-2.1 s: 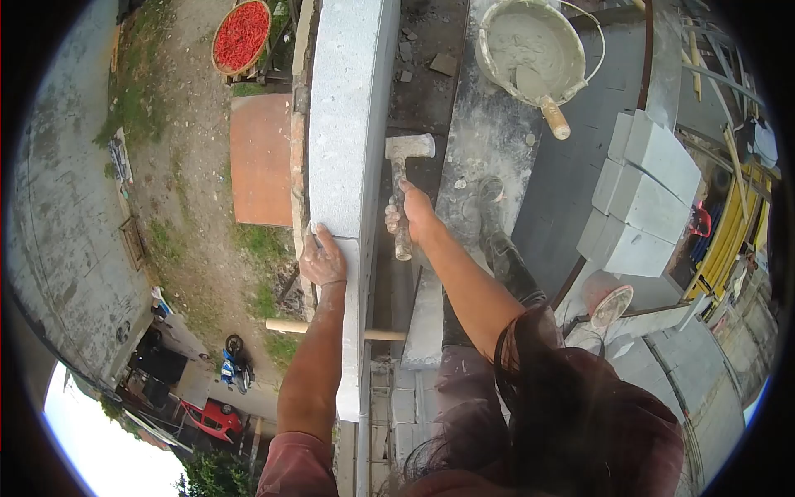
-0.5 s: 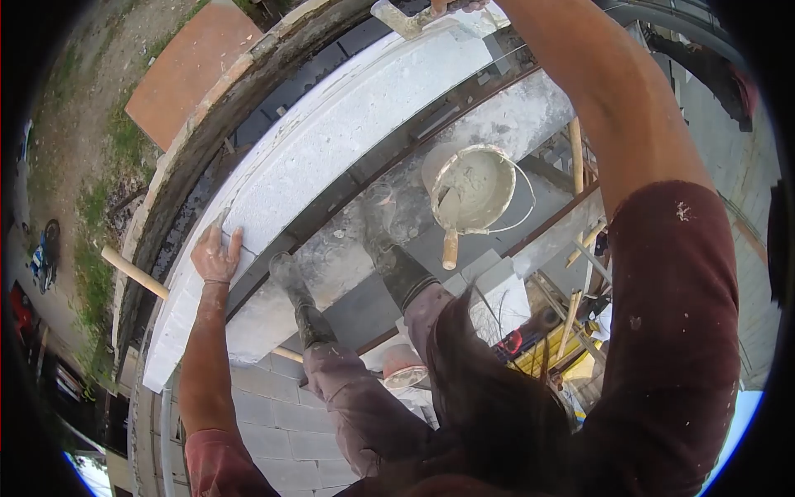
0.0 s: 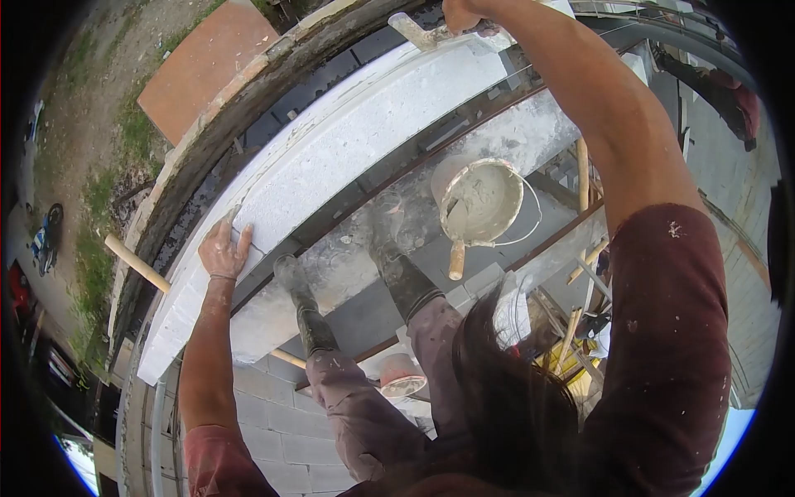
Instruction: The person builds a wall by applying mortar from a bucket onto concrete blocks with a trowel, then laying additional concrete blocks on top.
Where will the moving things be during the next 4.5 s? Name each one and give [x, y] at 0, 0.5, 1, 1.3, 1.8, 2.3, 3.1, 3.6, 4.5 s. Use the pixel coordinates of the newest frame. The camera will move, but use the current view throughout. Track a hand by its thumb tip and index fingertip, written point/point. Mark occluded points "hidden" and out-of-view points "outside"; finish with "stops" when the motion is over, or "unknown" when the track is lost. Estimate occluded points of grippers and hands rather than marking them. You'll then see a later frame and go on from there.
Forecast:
mortar-stained hatchet: [437, 35] [446, 65] [381, 288] [338, 297] [358, 282] [361, 278] [396, 243] [394, 225] [398, 213]
left hand: [247, 227]/[234, 206] [245, 227]/[233, 208] [246, 225]/[234, 208] [257, 212]/[245, 194] [402, 115]/[381, 88] [436, 93]/[410, 72] [424, 91]/[397, 64] [431, 93]/[414, 61] [429, 95]/[409, 65]
right hand: [459, 34]/[467, 33] [472, 127]/[488, 110] [357, 313]/[364, 322] [323, 316]/[329, 322] [338, 299]/[342, 305] [346, 291]/[350, 301] [382, 259]/[383, 267] [379, 241]/[385, 252] [381, 231]/[387, 243]

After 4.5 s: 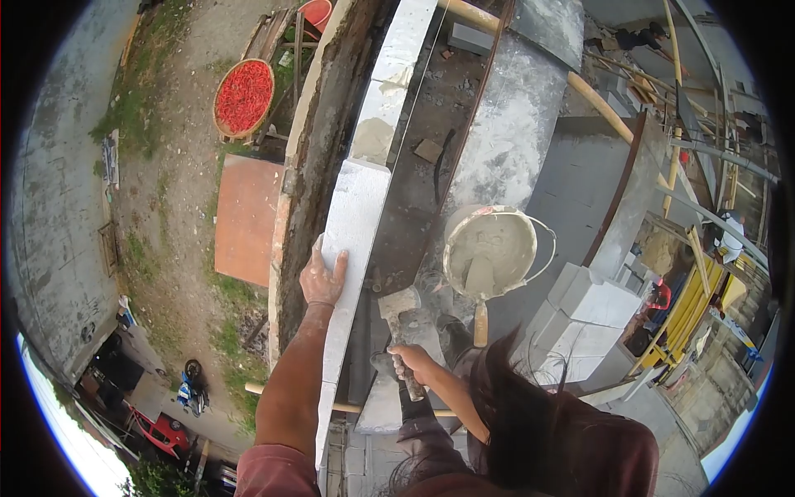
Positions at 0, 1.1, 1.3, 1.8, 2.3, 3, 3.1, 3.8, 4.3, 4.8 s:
mortar-stained hatchet: [397, 329] [403, 333] [407, 336] [499, 223] [549, 194] hidden hidden hidden hidden hidden
trowel with wooden handle: [479, 293] [479, 293] [479, 293] [479, 293] [479, 293] [484, 311] [488, 320] [399, 350] [385, 285] [396, 214]
left hand: [344, 253]/[320, 236] [343, 252]/[320, 238] [342, 249]/[318, 239] [333, 248]/[312, 244] [329, 250]/[311, 248] [332, 246]/[308, 242] [335, 247]/[312, 241] [334, 251]/[309, 236] [326, 265]/[316, 259] [328, 267]/[317, 258]
right hand: [388, 350]/[396, 357] [396, 350]/[404, 360] [403, 354]/[410, 361] [532, 263]/[537, 256] [560, 179]/[563, 175] [474, 329]/[479, 337] [482, 342]/[489, 343] [396, 365]/[396, 370] [384, 291]/[381, 298] [386, 242]/[393, 234]

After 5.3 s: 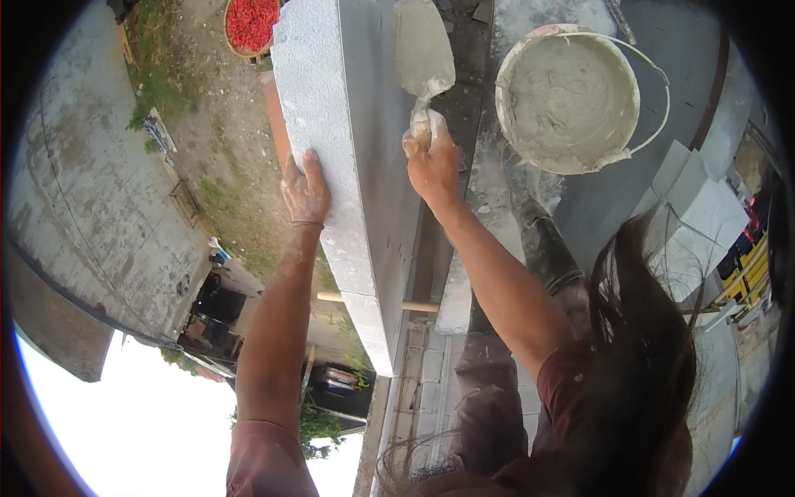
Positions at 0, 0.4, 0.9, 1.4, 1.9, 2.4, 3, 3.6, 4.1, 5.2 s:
trowel with wooden handle: [424, 72] [413, 71] [706, 325] [669, 391] [638, 429] [621, 430] [604, 431] [709, 404] [645, 49] hidden
left hand: [307, 150]/[303, 146] [308, 149]/[299, 142] [328, 315]/[306, 287] [419, 416]/[424, 413] [327, 434]/[331, 412] [376, 426]/[379, 417] [339, 431]/[344, 408] [365, 432]/[369, 414] [421, 441]/[424, 427] [207, 442]/[276, 329]
right hand: [407, 138]/[423, 117] [410, 140]/[423, 119] [677, 379]/[690, 371] [672, 431]/[683, 422] [614, 442]/[622, 436] [585, 424]/[588, 421] [585, 443]/[588, 435] [660, 442]/[670, 432] [659, 121]/[658, 107] unknown

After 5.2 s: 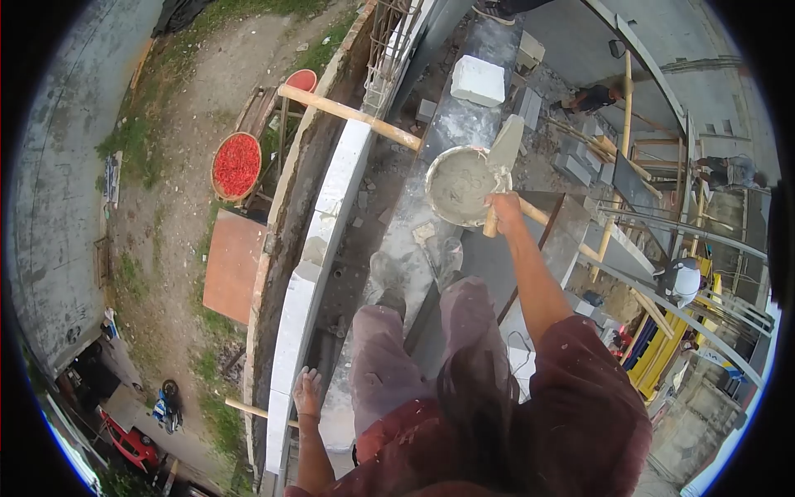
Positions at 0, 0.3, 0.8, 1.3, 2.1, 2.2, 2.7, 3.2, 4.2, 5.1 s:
trowel with wooden handle: [502, 162] [497, 114] [526, 123] [486, 123] [470, 140] [468, 142] [470, 150] [358, 193] [368, 156] [362, 174]
mortar bucket with wire handle: [467, 186] [477, 138] stops
left hand: [306, 376]/[308, 368] [305, 377]/[307, 377] [393, 252]/[387, 257] [416, 219]/[413, 226] [384, 282]/[386, 288] [396, 271]/[398, 277] [386, 267]/[389, 270] [405, 259]/[404, 258] [404, 248]/[407, 246] [393, 262]/[399, 259]
right hand: [484, 201]/[486, 195] [486, 139]/[487, 138] [528, 146]/[529, 143] [505, 139]/[505, 136] [476, 157]/[478, 159] [480, 159]/[482, 162] [478, 172]/[478, 174] [384, 191]/[378, 182] [387, 163]/[381, 152] [375, 187]/[376, 191]

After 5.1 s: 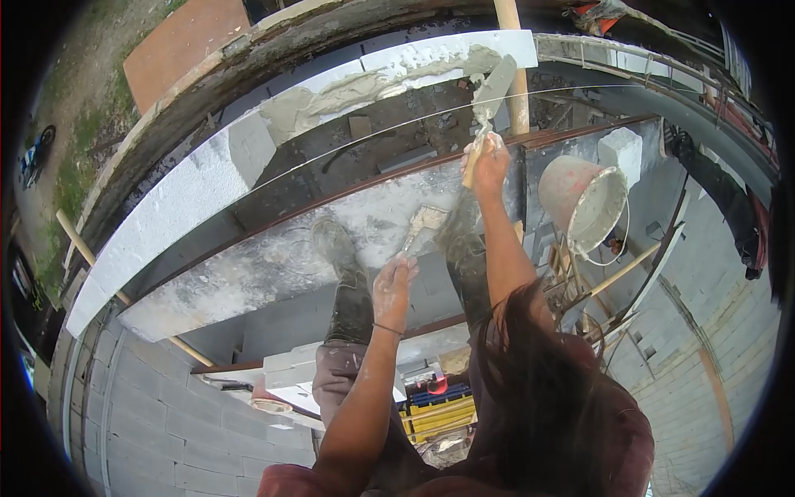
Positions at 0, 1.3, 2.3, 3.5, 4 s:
trowel with wooden handle: [491, 102] [513, 129] [309, 89] [396, 122] [322, 164]
left hand: [403, 260]/[406, 254] [414, 251]/[415, 246] [393, 257]/[399, 247] [397, 253]/[403, 246] [370, 261]/[376, 257]
right hand: [484, 136]/[475, 139] [519, 154]/[522, 158] [325, 119]/[341, 120] [389, 157]/[388, 163] [338, 203]/[350, 195]

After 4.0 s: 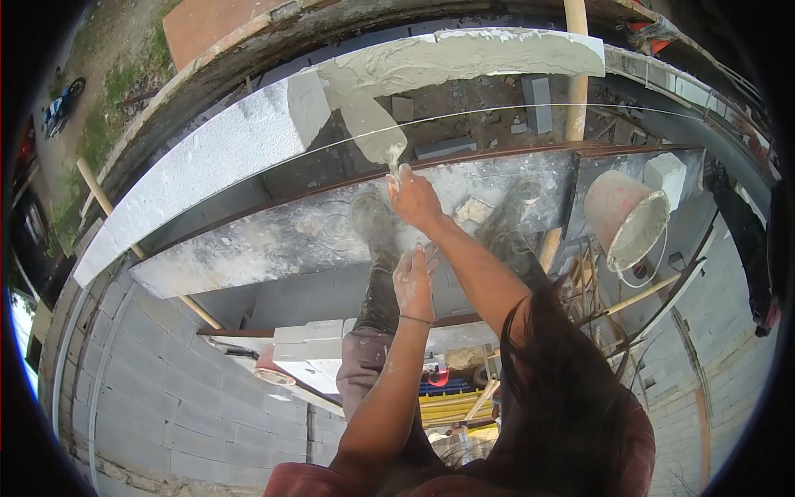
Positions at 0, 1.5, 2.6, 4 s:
trowel with wooden handle: [379, 137] [555, 117] [559, 93] [612, 120]
left hand: [419, 247]/[423, 243] [442, 238]/[443, 235] [471, 216]/[464, 216] [458, 224]/[450, 224]
right hand: [390, 181]/[403, 174] [555, 151]/[557, 156] [544, 99]/[531, 99] [582, 135]/[580, 137]

